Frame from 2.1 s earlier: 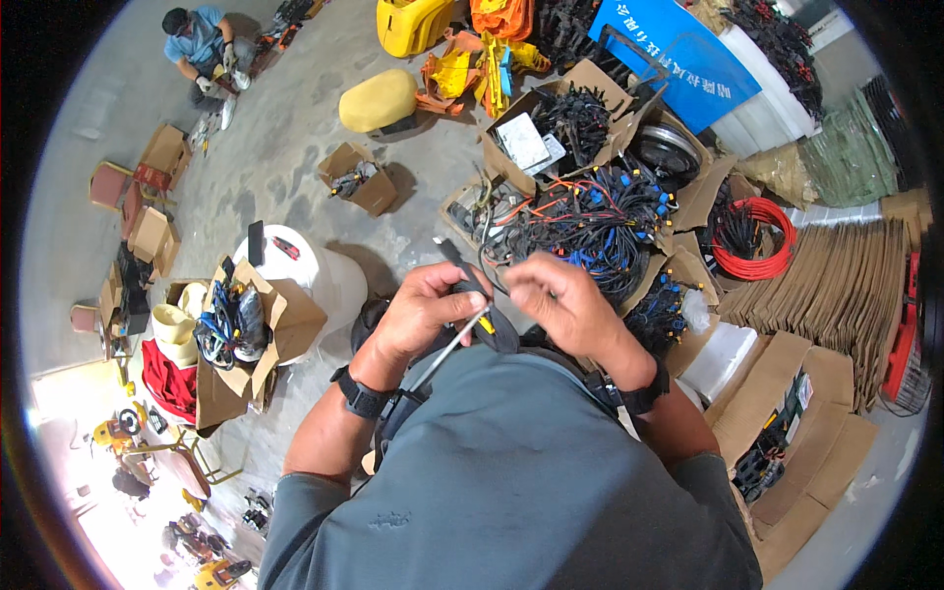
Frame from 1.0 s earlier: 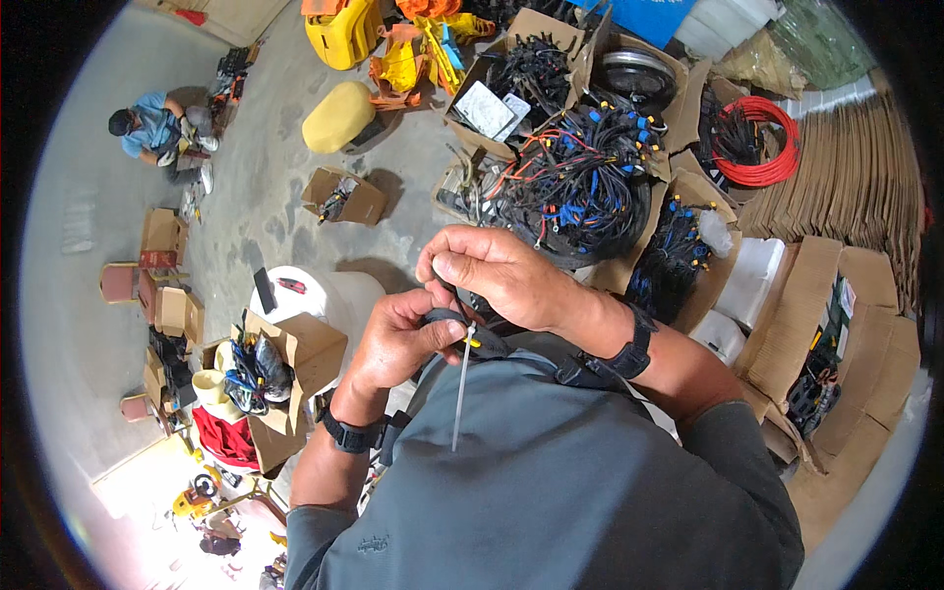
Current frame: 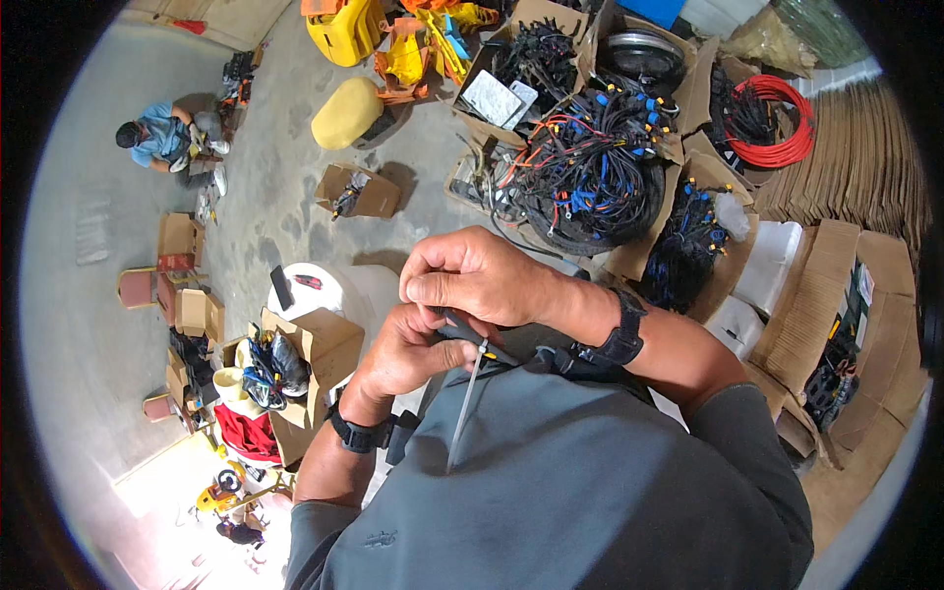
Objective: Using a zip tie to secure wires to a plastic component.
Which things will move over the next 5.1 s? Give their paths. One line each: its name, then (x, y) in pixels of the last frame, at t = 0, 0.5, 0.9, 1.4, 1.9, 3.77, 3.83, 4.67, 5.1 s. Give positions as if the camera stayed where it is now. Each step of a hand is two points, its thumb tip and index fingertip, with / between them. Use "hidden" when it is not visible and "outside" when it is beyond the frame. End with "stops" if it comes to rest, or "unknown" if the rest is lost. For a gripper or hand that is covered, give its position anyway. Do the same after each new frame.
coiled black cable with white zip tie: (475, 342) (453, 287) (453, 289) (452, 287) (462, 267) (497, 365) (498, 366) (515, 283) (467, 269)
left hand: (478, 350)/(486, 337) (415, 265)/(432, 258) (432, 281)/(439, 272) (428, 279)/(436, 271) (399, 278)/(382, 269) (490, 376)/(485, 365) (489, 378)/(484, 367) (459, 302)/(456, 272) (464, 277)/(463, 267)
right hand: (411, 290)/(409, 302) (470, 285)/(461, 268) (478, 276)/(479, 271) (472, 271)/(481, 281) (487, 270)/(510, 276) (507, 375)/(528, 355) (507, 375)/(529, 357) (508, 272)/(509, 268) (525, 263)/(511, 239)

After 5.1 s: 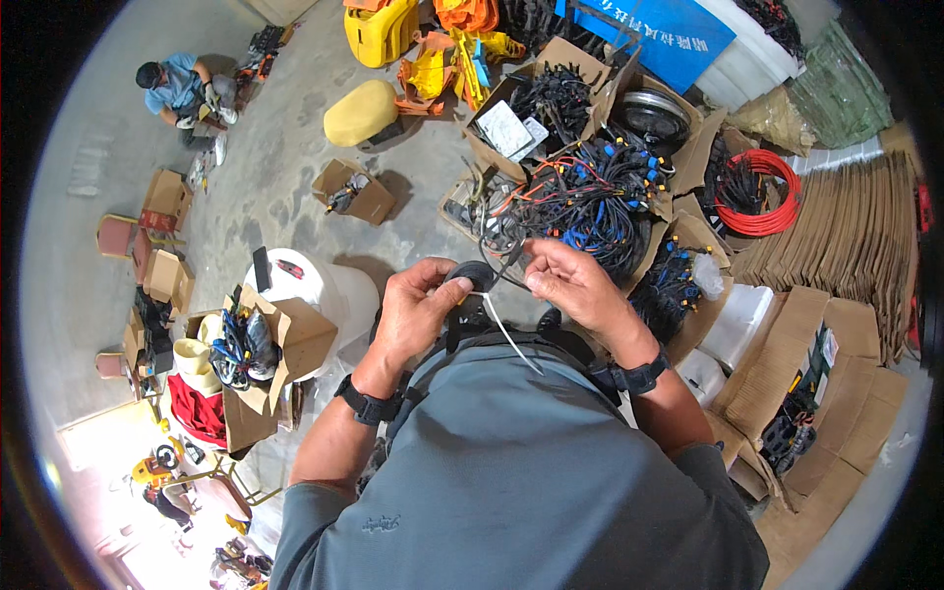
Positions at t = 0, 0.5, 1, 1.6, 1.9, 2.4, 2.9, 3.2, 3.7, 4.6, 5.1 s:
coiled black cable with white zip tie: (470, 279) (595, 246) (579, 251) (553, 261) (504, 305) (511, 306) (513, 309) (515, 307) (511, 312) (513, 310) (508, 294)
left hand: (466, 286)/(467, 276) (390, 310)/(388, 305) (366, 354)/(366, 351) (418, 311)/(412, 291) (475, 303)/(481, 292) (485, 313)/(487, 314) (494, 318)/(495, 316) (495, 321)/(494, 322) (491, 317)/(485, 321) (485, 316)/(477, 318) (491, 312)/(487, 307)
right hand: (526, 282)/(515, 259) (614, 269)/(615, 269) (632, 325)/(628, 331) (581, 307)/(575, 291) (552, 330)/(545, 314) (542, 315)/(538, 301) (539, 314)/(533, 306) (542, 310)/(538, 304) (537, 320)/(536, 311) (546, 322)/(532, 285) (544, 298)/(539, 296)

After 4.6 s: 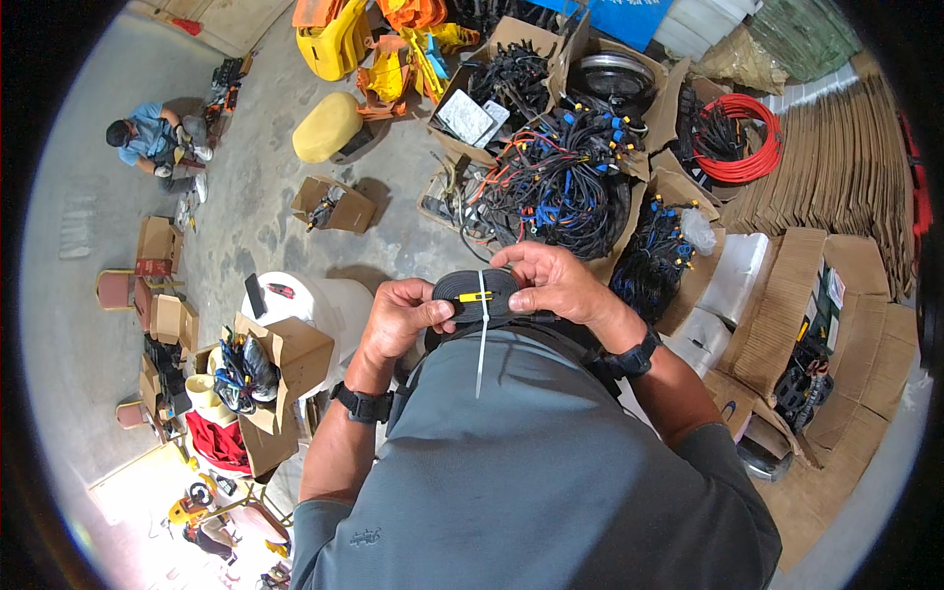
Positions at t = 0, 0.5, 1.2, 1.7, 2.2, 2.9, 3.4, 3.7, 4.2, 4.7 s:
coiled black cable with white zip tie: (476, 296) (469, 280) (466, 291) (455, 277) (451, 285) (440, 278) (442, 274) (440, 286) (437, 272) (433, 291)
left hand: (450, 306)/(443, 310) (454, 301)/(451, 298) (458, 311)/(457, 306) (452, 300)/(455, 288) (446, 309)/(453, 293) (438, 300)/(441, 287) (431, 291)/(429, 295) (428, 298)/(429, 296) (423, 286)/(420, 292) (418, 305)/(426, 307)
right hand: (511, 304)/(492, 268) (506, 279)/(503, 278) (504, 289)/(513, 295) (490, 282)/(502, 284) (489, 290)/(501, 292) (470, 279)/(478, 281) (465, 276)/(483, 277) (465, 285)/(484, 289) (464, 290)/(479, 286) (465, 302)/(482, 308)

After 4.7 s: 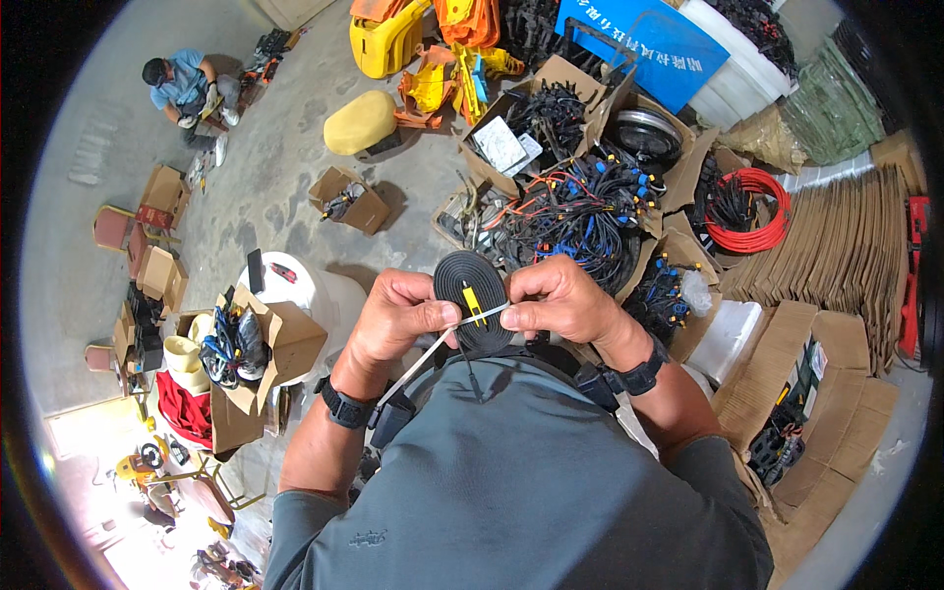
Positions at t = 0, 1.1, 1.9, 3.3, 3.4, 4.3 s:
coiled black cable with white zip tie: (472, 302) (478, 315) (486, 256) (460, 289) stops
left hand: (457, 312)/(461, 316) (464, 309)/(468, 316) (464, 284)/(470, 273) (430, 247)/(435, 272) (431, 248)/(437, 276) (442, 243)/(442, 271)
right hand: (502, 319)/(514, 327) (506, 308)/(508, 322) (507, 266)/(508, 282) (481, 307)/(496, 321) (481, 306)/(497, 321) (475, 290)/(475, 282)

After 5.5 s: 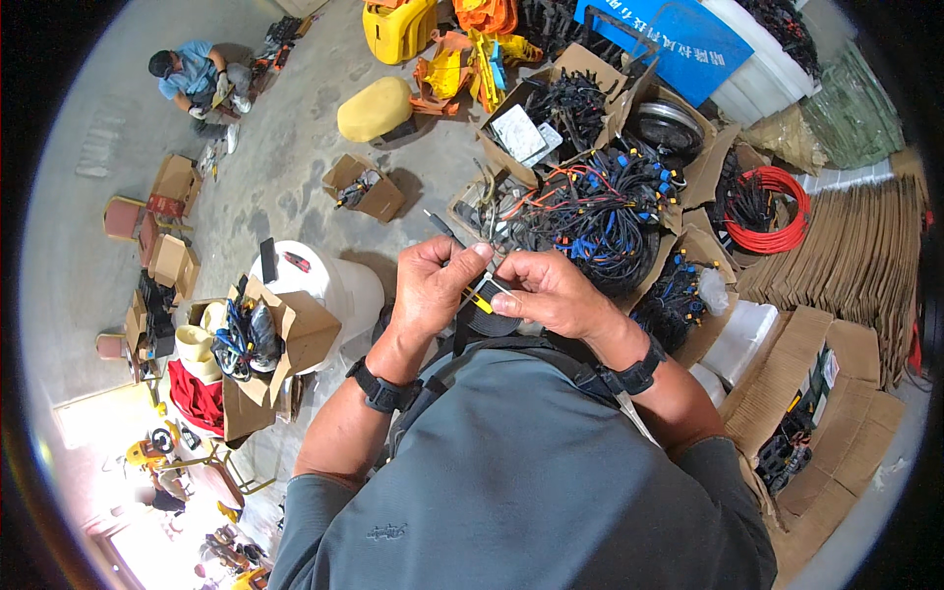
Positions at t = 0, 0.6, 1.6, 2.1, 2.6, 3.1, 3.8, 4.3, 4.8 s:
coiled black cable with white zip tie: (484, 301) (483, 290) (490, 262) (489, 262) (494, 257) (505, 282) (496, 287) (497, 292) (504, 276)
left hand: (484, 248)/(469, 276) (463, 231)/(462, 265) (451, 245)/(457, 263) (463, 259)/(460, 274) (475, 268)/(473, 279) (498, 286)/(495, 291) (499, 296)/(499, 284) (499, 299)/(499, 288) (498, 294)/(499, 280)
right hand: (497, 303)/(493, 297) (495, 305)/(505, 303) (502, 293)/(503, 293) (505, 293)/(504, 292) (513, 289)/(510, 287) (517, 288)/(519, 279) (513, 292)/(512, 281) (520, 282)/(518, 286) (532, 267)/(527, 268)

